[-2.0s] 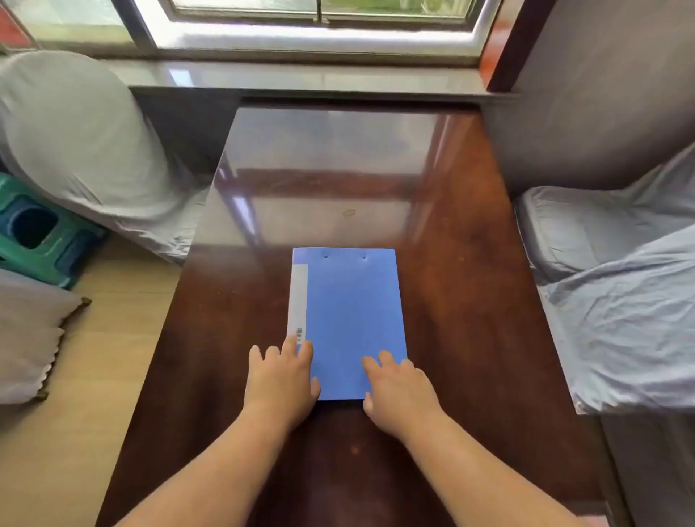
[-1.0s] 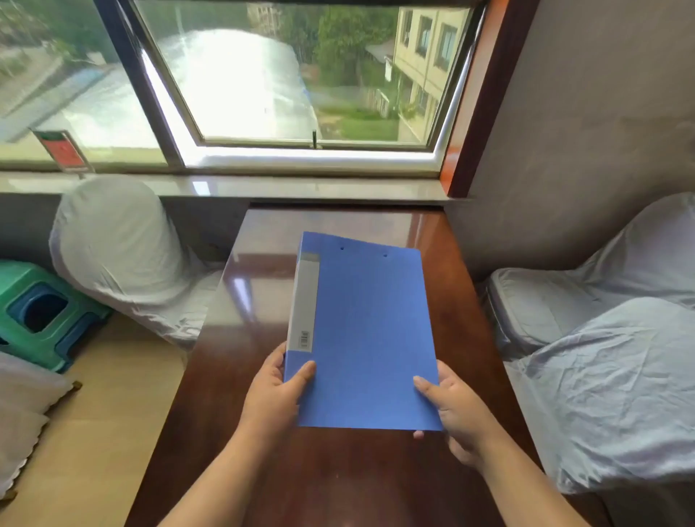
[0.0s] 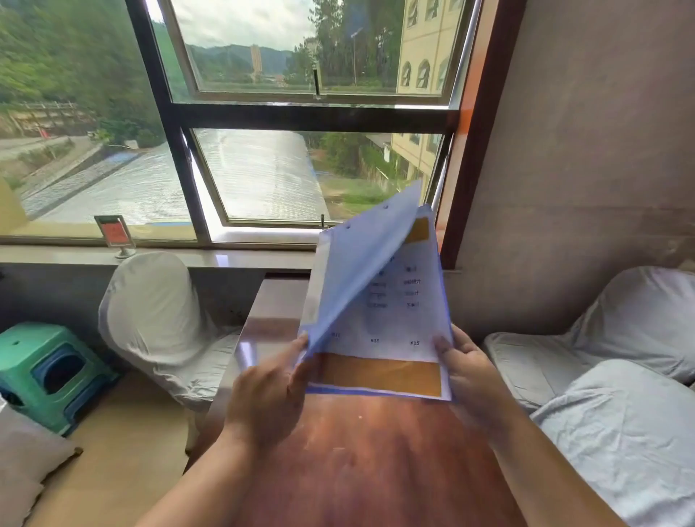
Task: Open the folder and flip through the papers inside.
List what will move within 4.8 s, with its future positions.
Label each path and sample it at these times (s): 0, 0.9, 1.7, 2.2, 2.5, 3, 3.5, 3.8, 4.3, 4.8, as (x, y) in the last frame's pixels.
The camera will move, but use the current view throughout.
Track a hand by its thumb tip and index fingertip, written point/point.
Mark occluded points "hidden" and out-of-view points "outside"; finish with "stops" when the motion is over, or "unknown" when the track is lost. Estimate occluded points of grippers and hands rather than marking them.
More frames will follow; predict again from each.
blue folder: (371, 302) (337, 292) (316, 291) (326, 280) (336, 271) (315, 277) (316, 277) (326, 274) (316, 278) (344, 267)
orange-banded menu sheet: (393, 321) (402, 295) (381, 289) (372, 266) (298, 261) (278, 274) (283, 281) (292, 271) (280, 278) hidden
orange-banded menu sheet: hidden hidden hidden (416, 305) (404, 276) (387, 275) (388, 271) (402, 279) (386, 272) (302, 234)
left hand: (311, 355)/(303, 356) (174, 329)/(119, 330) (404, 382)/(401, 363) (331, 325)/(324, 345) (251, 330)/(257, 343) (421, 379)/(411, 336) (417, 367)/(407, 354) (379, 342)/(378, 344) (401, 360)/(402, 356) (274, 297)/(273, 308)
right hand: (430, 329)/(421, 322) (464, 331)/(446, 318) (449, 321)/(428, 313) (467, 316)/(446, 309) (476, 312)/(457, 300) (456, 312)/(432, 301) (464, 311)/(437, 302) (471, 313)/(449, 301) (458, 310)/(431, 301) (482, 304)/(457, 295)

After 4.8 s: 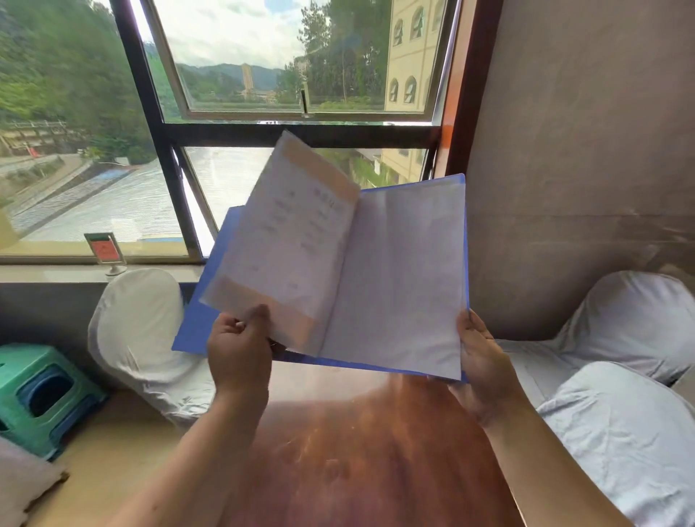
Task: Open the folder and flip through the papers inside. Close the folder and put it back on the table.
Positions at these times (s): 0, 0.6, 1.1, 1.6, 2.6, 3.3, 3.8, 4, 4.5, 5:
blue folder: (330, 278) (313, 282) (311, 285) (313, 284) (332, 271) (337, 274) (362, 287) (359, 284) (368, 349) outside
orange-banded menu sheet: (288, 248) (275, 279) (272, 285) (274, 282) hidden hidden hidden hidden hidden hidden
white sheet with drink pictures on one side: (400, 277) (387, 281) (384, 281) (386, 273) (293, 272) (299, 262) hidden hidden hidden hidden
left hand: (262, 309)/(261, 320) (297, 335)/(314, 297) (409, 380)/(404, 353) (383, 351)/(384, 357) (257, 331)/(253, 355) (292, 320)/(283, 302) (303, 324)/(298, 313) (304, 327)/(294, 317) (324, 400)/(312, 392) outside
right hand: (459, 309)/(437, 302) (450, 313)/(430, 303) (448, 315)/(424, 306) (448, 309)/(427, 302) (462, 305)/(440, 293) (437, 311)/(417, 304) (436, 304)/(405, 301) (422, 315)/(407, 305) (423, 384)/(414, 377) outside

